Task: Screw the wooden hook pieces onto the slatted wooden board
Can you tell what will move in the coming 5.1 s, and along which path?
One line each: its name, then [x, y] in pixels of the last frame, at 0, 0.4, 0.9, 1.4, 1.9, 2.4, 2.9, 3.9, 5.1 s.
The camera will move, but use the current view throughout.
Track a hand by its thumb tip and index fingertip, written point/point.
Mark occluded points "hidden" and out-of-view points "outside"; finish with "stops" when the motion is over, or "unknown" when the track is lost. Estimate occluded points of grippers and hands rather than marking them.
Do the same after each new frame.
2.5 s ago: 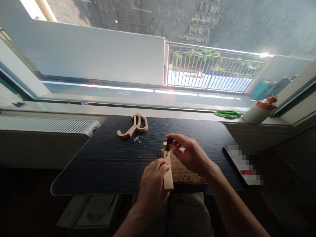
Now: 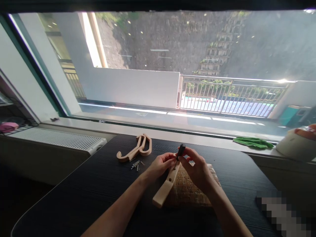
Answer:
wooden hook piece: [168, 183] [174, 186] stops
right hand: [182, 159]/[178, 150] [178, 162]/[175, 155] [178, 164]/[175, 158] [178, 163]/[176, 156] [177, 163]/[175, 155] [176, 166]/[171, 159] [175, 165]/[173, 160] [176, 164]/[176, 163] [177, 163]/[175, 154]

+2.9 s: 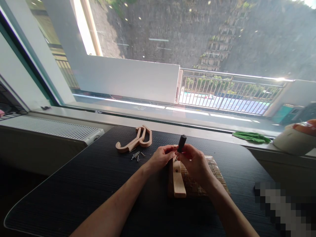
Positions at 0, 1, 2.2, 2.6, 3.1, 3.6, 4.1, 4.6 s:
right hand: [179, 154]/[176, 149] [180, 153]/[179, 152] [181, 152]/[179, 143] [181, 152]/[177, 144] [180, 153]/[179, 147] [181, 152]/[179, 141] [180, 152]/[180, 147] [182, 151]/[180, 141]

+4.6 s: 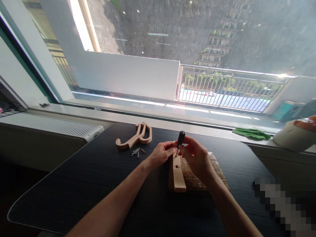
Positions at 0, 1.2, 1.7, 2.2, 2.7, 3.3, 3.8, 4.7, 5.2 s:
black-handled screwdriver: [181, 140] [182, 140] [183, 141] [181, 141] [182, 140] [183, 141] [185, 142] [187, 142] [184, 141]
right hand: [182, 147]/[180, 137] [181, 147]/[179, 138] [181, 147]/[181, 142] [181, 148]/[181, 139] [183, 147]/[181, 137] [182, 148]/[181, 138] [182, 147]/[184, 142] [184, 146]/[185, 134] [182, 149]/[181, 137]

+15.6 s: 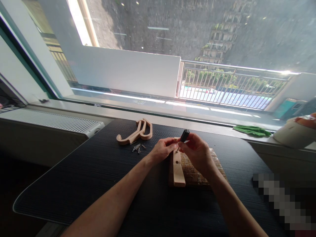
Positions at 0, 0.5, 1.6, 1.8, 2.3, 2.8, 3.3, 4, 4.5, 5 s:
black-handled screwdriver: [184, 138] [183, 137] [183, 138] [182, 138] [186, 139] [190, 138] [205, 167] [211, 184] [207, 187] [206, 174]
wooden hook piece: [178, 165] [178, 165] [178, 165] [178, 165] [178, 165] [179, 168] [202, 196] [213, 206] [215, 206] [217, 197]
slatted wooden board: [195, 171] [195, 171] [195, 171] [195, 171] [195, 171] [195, 171] [206, 187] [212, 193] [212, 193] [211, 187]
left hand: [179, 145]/[183, 139] [179, 145]/[182, 140] [179, 146]/[182, 140] [179, 146]/[182, 140] [179, 145]/[183, 141] [180, 147]/[182, 145] [182, 184]/[191, 171] [188, 199]/[192, 178] [190, 199]/[192, 180] [196, 191]/[192, 179]
right hand: [181, 144]/[180, 138] [182, 144]/[179, 136] [182, 146]/[178, 139] [181, 146]/[179, 141] [180, 144]/[182, 138] [186, 141]/[189, 131] [210, 172]/[204, 169] [218, 190]/[213, 190] [217, 190]/[211, 192] [213, 175]/[206, 175]

